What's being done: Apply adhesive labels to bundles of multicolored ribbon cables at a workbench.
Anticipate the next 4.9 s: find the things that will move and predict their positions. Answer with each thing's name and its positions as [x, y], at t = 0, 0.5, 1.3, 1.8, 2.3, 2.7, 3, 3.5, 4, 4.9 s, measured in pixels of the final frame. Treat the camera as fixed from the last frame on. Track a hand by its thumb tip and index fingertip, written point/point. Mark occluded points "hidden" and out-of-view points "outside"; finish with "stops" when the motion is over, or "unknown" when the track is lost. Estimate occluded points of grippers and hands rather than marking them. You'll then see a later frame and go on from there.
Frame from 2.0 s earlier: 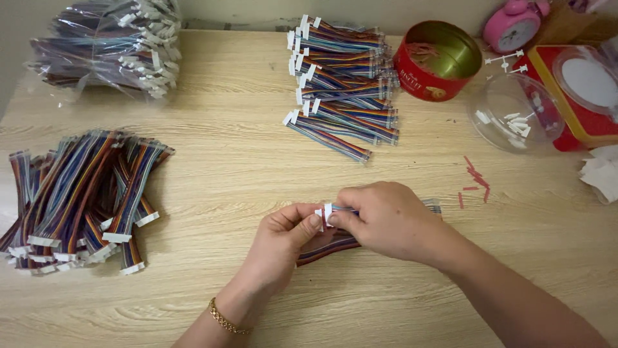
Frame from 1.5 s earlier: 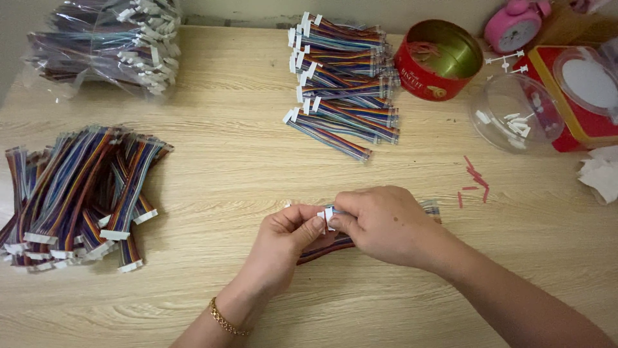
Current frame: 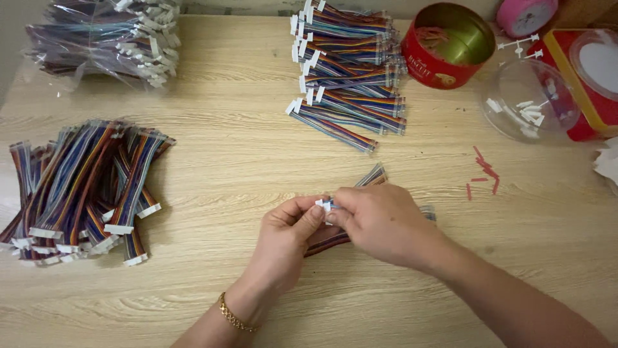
multicolored ribbon cable with wide white connector: [379, 211] [441, 191] [496, 191] [473, 190] [423, 220] [358, 197] [341, 197] [338, 206] [380, 218] [385, 214]
multicolored ribbon cable: [352, 191] [346, 209] [346, 209] [346, 209] [346, 209] [346, 209] [346, 209] hidden hidden hidden
multicolored ribbon cable: [333, 130] [333, 130] [328, 123] [341, 184] [339, 185] [327, 184] [349, 182] [346, 192] [369, 192] [380, 193]
small red adhesive strip: hidden hidden hidden hidden [380, 197] [319, 186] hidden hidden hidden hidden
left hand: [318, 207]/[328, 203] [294, 195]/[286, 179] [288, 123]/[275, 121] [291, 186]/[293, 178] [293, 188]/[300, 179] [292, 188]/[298, 179] [297, 192]/[299, 177] [307, 200]/[303, 184] [310, 200]/[314, 192] [312, 208]/[317, 198]
right hand: [331, 213]/[341, 212] [411, 195]/[414, 193] [473, 189]/[475, 178] [469, 198]/[469, 188] [393, 202]/[380, 173] [332, 207]/[314, 182] [340, 208]/[311, 173] [319, 219]/[309, 177] [333, 220]/[317, 196] [339, 231]/[317, 198]

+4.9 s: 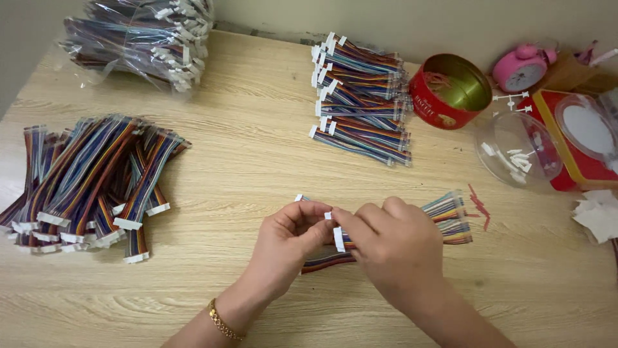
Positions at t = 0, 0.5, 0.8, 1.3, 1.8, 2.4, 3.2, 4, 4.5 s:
multicolored ribbon cable with wide white connector: [401, 235] [382, 237] [384, 234] [382, 236] [390, 240] [394, 241] [387, 232] [397, 236] [400, 245]
multicolored ribbon cable: [394, 215] [373, 219] [373, 218] [372, 219] [377, 222] [379, 224] [372, 224] [362, 223] [372, 221]
left hand: [325, 223]/[330, 213] [321, 226]/[315, 203] [322, 225]/[315, 204] [322, 226]/[315, 201] [325, 222]/[323, 198] [324, 222]/[322, 200] [324, 221]/[322, 203] [333, 232]/[336, 221] [339, 247]/[344, 239]
right hand: [352, 247]/[336, 213] [342, 250]/[322, 216] [344, 243]/[324, 214] [342, 243]/[328, 213] [348, 241]/[334, 215] [361, 246]/[335, 215] [345, 245]/[352, 218] [347, 233]/[360, 230] [354, 245]/[370, 247]

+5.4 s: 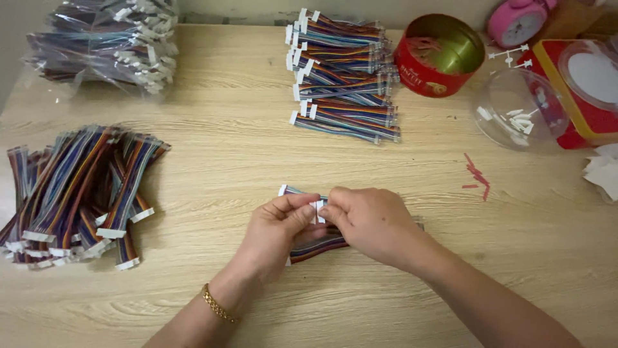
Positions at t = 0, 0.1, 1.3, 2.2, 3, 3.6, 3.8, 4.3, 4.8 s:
multicolored ribbon cable with wide white connector: [369, 217] [372, 215] [371, 219] [507, 183] [491, 176] [399, 204] [379, 196] [357, 197] [355, 208]
multicolored ribbon cable: [352, 209] [343, 207] [344, 204] [340, 208] [340, 208] [340, 208] [340, 208] hidden hidden
multicolored ribbon cable: [336, 130] [336, 130] [336, 130] [329, 130] [319, 158] [281, 138] [266, 140] [360, 174] [375, 186]
small red adhesive strip: hidden hidden hidden hidden hidden [348, 175] [331, 174] [322, 187] hidden
left hand: [308, 206]/[317, 200] [305, 203]/[314, 196] [307, 208]/[316, 200] [286, 123]/[272, 118] [288, 154]/[280, 149] [246, 143]/[249, 135] [241, 158]/[239, 149] [294, 181]/[297, 170] [322, 195]/[327, 188]
right hand: [323, 210]/[336, 213] [328, 206]/[344, 214] [331, 216]/[346, 218] [484, 185]/[498, 183] [468, 170]/[471, 169] [359, 193]/[344, 164] [337, 195]/[328, 165] [336, 212]/[321, 170] [334, 220]/[322, 178]

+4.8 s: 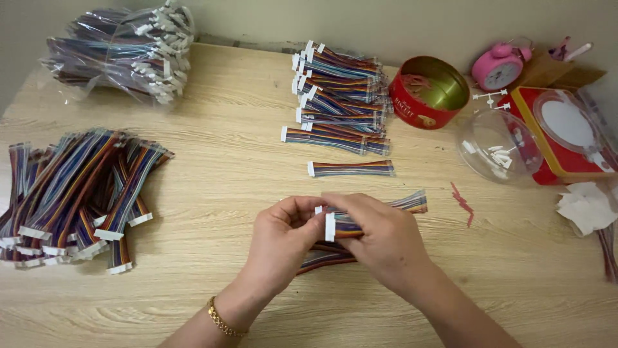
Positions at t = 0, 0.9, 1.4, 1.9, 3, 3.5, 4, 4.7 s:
multicolored ribbon cable with wide white connector: [355, 227] [360, 245] [362, 246] [360, 247] [354, 249] [356, 248] [362, 243] [360, 248]
multicolored ribbon cable: [375, 208] [399, 220] [398, 217] [399, 216] [392, 218] [388, 219] [396, 214] [389, 218]
left hand: [322, 214]/[327, 207] [327, 217]/[326, 201] [331, 227]/[331, 210] [329, 226]/[328, 206] [326, 224]/[317, 203] [326, 223]/[320, 211] [328, 226]/[319, 203] [329, 227]/[319, 217]
right hand: [333, 238]/[326, 197] [356, 256]/[343, 203] [352, 256]/[339, 218] [347, 254]/[338, 217] [351, 248]/[334, 217] [340, 255]/[333, 219] [344, 258]/[342, 220] [344, 258]/[336, 223]

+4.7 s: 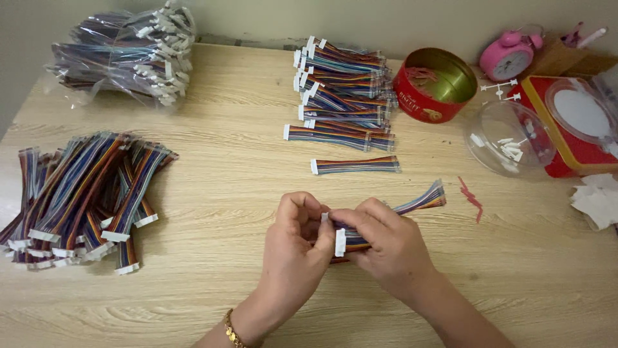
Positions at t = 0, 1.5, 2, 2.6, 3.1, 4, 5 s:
multicolored ribbon cable with wide white connector: [361, 241] [407, 230] [411, 230] [410, 231] [404, 230] stops
multicolored ribbon cable: [390, 211] [387, 197] [383, 199] [381, 201] [381, 201] [379, 202] [380, 206]
left hand: [329, 220]/[319, 211] [325, 218]/[330, 204] [327, 221]/[335, 208] stops
right hand: [345, 251]/[336, 216] [351, 223]/[366, 220] [350, 223]/[368, 230] [351, 227]/[365, 230] [350, 230]/[367, 234] [349, 229]/[364, 231] [351, 224]/[367, 226]

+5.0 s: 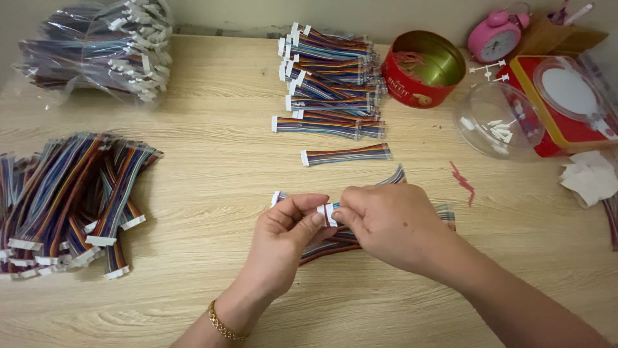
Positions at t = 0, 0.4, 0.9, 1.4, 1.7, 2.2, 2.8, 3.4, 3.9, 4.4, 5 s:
multicolored ribbon cable with wide white connector: [391, 217] [390, 219] [388, 217] [391, 218] [386, 219] [376, 220] [377, 219] [373, 215] [377, 216] [489, 175] [466, 160]
multicolored ribbon cable: [367, 194] [366, 197] [363, 203] [363, 202] [361, 202] [354, 203] [357, 200] [356, 192] [349, 194] [321, 211] [321, 211]
left hand: [318, 213]/[326, 201] [321, 218]/[329, 208] [316, 212]/[324, 201] [319, 213]/[327, 201] [319, 214]/[325, 202] [315, 210]/[321, 199] [310, 209]/[318, 199] [314, 208]/[319, 194] [313, 209]/[318, 197] [291, 179]/[274, 166] [280, 143]/[290, 137]
right hand: [338, 214]/[354, 215] [339, 218]/[354, 219] [337, 214]/[353, 218] [339, 215]/[355, 217] [336, 215]/[351, 219] [331, 211]/[343, 215] [330, 212]/[344, 219] [331, 205]/[344, 213] [328, 207]/[341, 215] [474, 173]/[480, 175] [449, 166]/[462, 170]

